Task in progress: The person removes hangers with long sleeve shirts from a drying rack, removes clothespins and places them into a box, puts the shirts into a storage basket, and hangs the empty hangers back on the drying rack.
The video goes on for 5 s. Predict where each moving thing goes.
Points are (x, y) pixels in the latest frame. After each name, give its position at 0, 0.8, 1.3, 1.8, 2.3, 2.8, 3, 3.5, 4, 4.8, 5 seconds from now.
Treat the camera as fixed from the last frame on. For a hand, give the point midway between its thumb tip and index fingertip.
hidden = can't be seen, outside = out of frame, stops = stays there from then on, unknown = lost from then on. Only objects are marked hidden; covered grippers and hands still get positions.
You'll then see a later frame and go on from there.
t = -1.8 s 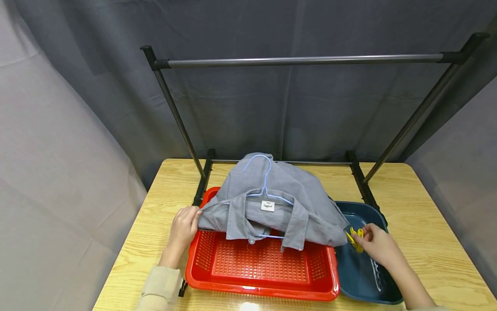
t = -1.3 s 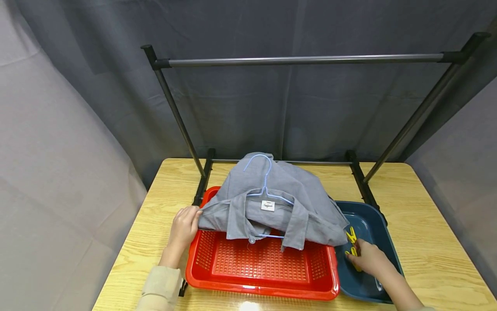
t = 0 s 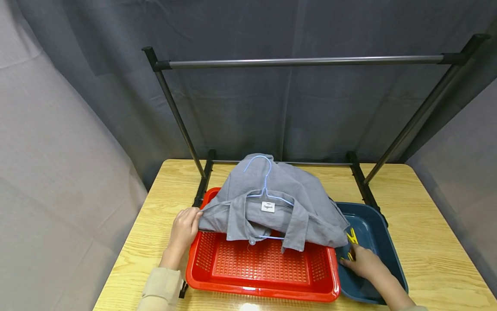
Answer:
left hand: (209, 211) (210, 211) (210, 211) (214, 208) (226, 207) (230, 207) (232, 205) (236, 202) stops
right hand: (350, 258) (354, 209) (318, 214) (316, 215) (317, 214) (317, 213) (318, 213) (317, 212) (315, 212) (298, 208) (296, 208)

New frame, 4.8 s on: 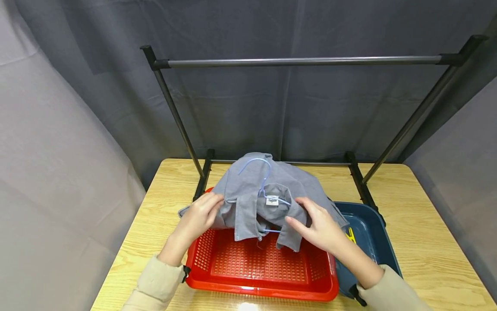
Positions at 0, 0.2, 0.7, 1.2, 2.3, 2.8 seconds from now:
light blue wire hanger: (263, 195) (264, 197) (260, 194) (258, 191) (247, 189) (239, 186)
left hand: (233, 201) (234, 202) (228, 200) (226, 200) (223, 197) (220, 195)
right hand: (296, 209) (294, 209) (312, 208) (321, 204) (332, 199) (331, 198)

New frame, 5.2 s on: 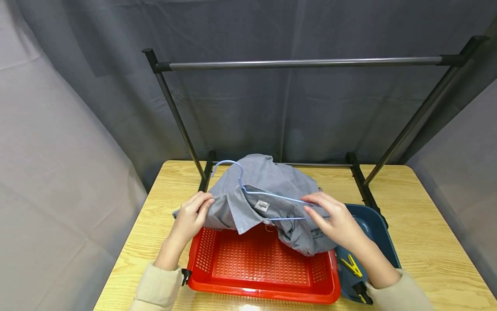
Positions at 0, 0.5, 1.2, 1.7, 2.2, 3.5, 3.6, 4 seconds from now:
grey long-sleeve shirt: (268, 202) (268, 203) (269, 203) (269, 204) (269, 205) (269, 217) stops
light blue wire hanger: (244, 191) (249, 192) (282, 186) (311, 181) (332, 177) (330, 170) (330, 166) (336, 147)
left hand: (223, 198) (225, 201) (220, 198) (222, 196) (222, 201) (214, 204) (210, 194) (189, 152)
right hand: (310, 206) (313, 208) (344, 202) (373, 200) (394, 202) (389, 199) (390, 197) (394, 183)

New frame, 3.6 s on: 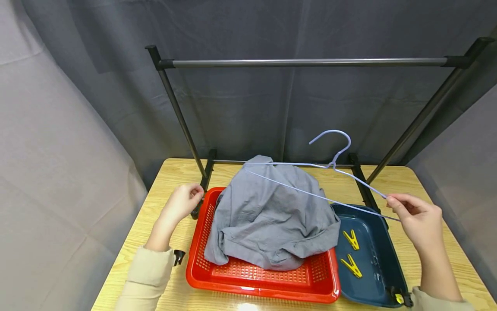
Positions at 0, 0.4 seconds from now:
light blue wire hanger: (332, 166) (338, 147)
left hand: (211, 192) (191, 150)
right hand: (391, 197) (396, 183)

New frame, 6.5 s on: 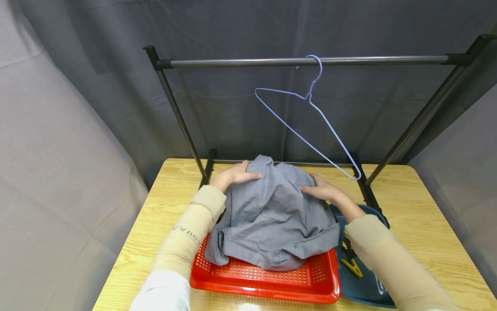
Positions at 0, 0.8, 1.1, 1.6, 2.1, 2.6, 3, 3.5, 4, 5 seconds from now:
left hand: (261, 168) (266, 175) (266, 175) (265, 177) (260, 181) (261, 194) (262, 210) (262, 227) (262, 231) (249, 205)
right hand: (311, 180) (313, 182) (314, 182) (315, 181) (305, 182) (298, 199) (289, 215) (283, 234) (282, 240) (299, 194)

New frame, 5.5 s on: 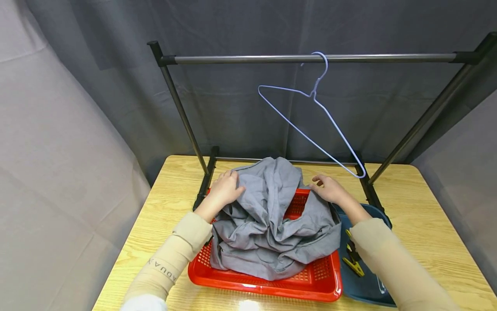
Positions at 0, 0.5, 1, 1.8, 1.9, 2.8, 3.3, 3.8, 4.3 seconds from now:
left hand: (249, 179) (250, 182) (247, 187) (248, 184) (250, 186) (253, 219) (254, 224) (254, 222) (254, 182)
right hand: (317, 181) (321, 189) (324, 180) (307, 185) (303, 190) (292, 237) (294, 241) (293, 238) (297, 192)

